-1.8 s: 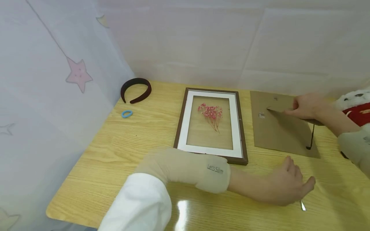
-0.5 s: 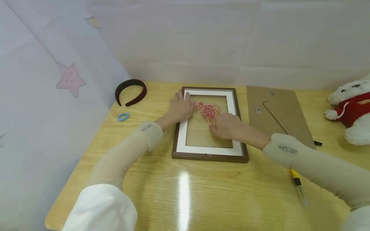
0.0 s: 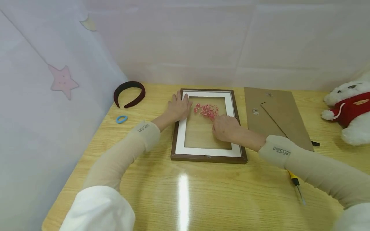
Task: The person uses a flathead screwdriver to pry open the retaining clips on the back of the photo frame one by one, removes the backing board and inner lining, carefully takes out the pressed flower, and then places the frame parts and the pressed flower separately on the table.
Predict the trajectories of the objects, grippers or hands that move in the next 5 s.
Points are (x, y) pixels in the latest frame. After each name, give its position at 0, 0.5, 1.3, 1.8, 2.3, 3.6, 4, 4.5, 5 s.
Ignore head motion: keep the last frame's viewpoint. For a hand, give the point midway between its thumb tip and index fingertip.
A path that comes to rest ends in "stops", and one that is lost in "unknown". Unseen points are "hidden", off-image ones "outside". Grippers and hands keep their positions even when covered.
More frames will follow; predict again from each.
pink pressed flower sprig: (208, 113) (210, 111) (217, 110) (256, 131) (270, 150) (264, 143) (264, 143) (264, 143) hidden
white mat border: (208, 122) (208, 122) (208, 122) (208, 122) (208, 122) (216, 122) (216, 122) (216, 122) (213, 119)
brown wooden photo frame: (208, 124) (208, 124) (208, 124) (208, 124) (208, 124) (216, 125) stops
clear glass pane: (208, 123) (208, 123) (208, 123) (208, 123) (208, 123) (216, 123) stops
right hand: (213, 128) (214, 126) (222, 131) (258, 153) (271, 174) (259, 159) (255, 157) (246, 158) (239, 152)

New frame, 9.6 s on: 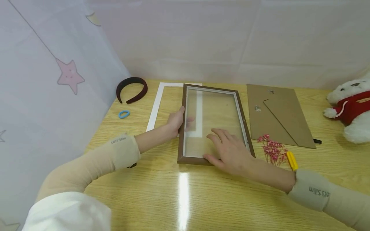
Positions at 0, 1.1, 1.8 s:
brown wooden photo frame: (213, 124) (211, 135) (196, 144)
clear glass pane: (213, 123) (212, 133) (287, 74)
left hand: (180, 109) (177, 121) (160, 127)
right hand: (201, 145) (222, 151) (311, 37)

